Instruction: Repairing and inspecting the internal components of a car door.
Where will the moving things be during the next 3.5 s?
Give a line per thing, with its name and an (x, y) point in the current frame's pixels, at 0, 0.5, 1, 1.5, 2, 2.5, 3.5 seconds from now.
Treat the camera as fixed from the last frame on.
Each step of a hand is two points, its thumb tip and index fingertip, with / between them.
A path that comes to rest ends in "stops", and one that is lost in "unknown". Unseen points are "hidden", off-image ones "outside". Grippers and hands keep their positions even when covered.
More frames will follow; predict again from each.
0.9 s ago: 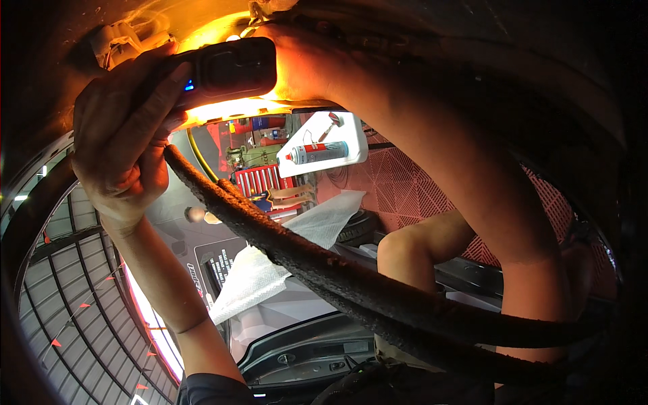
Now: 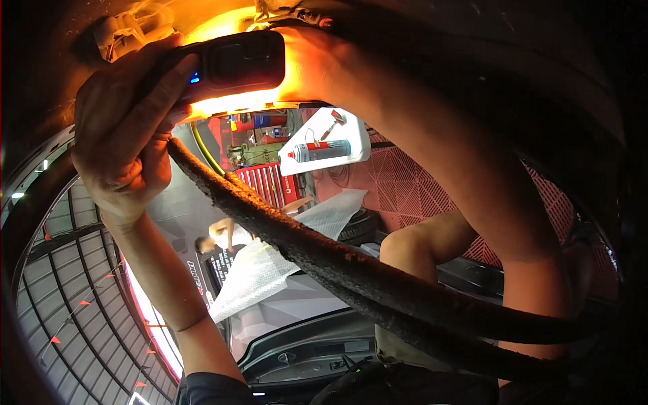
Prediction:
black handheld work light: (222, 68) (223, 53) (214, 38) (210, 41) (179, 80) (173, 81) (123, 185)
left hand: (175, 107)/(190, 57) (178, 97)/(189, 47) (176, 84)/(175, 36) (179, 104)/(159, 43) (157, 163)/(113, 100) (157, 158)/(115, 100) (154, 236)/(106, 228)
right hand: (252, 102)/(249, 68) (266, 80)/(266, 53) (294, 47)/(291, 44) (295, 61)/(285, 45) (281, 71)/(254, 63) (322, 54)/(323, 56) (288, 49)/(291, 35)

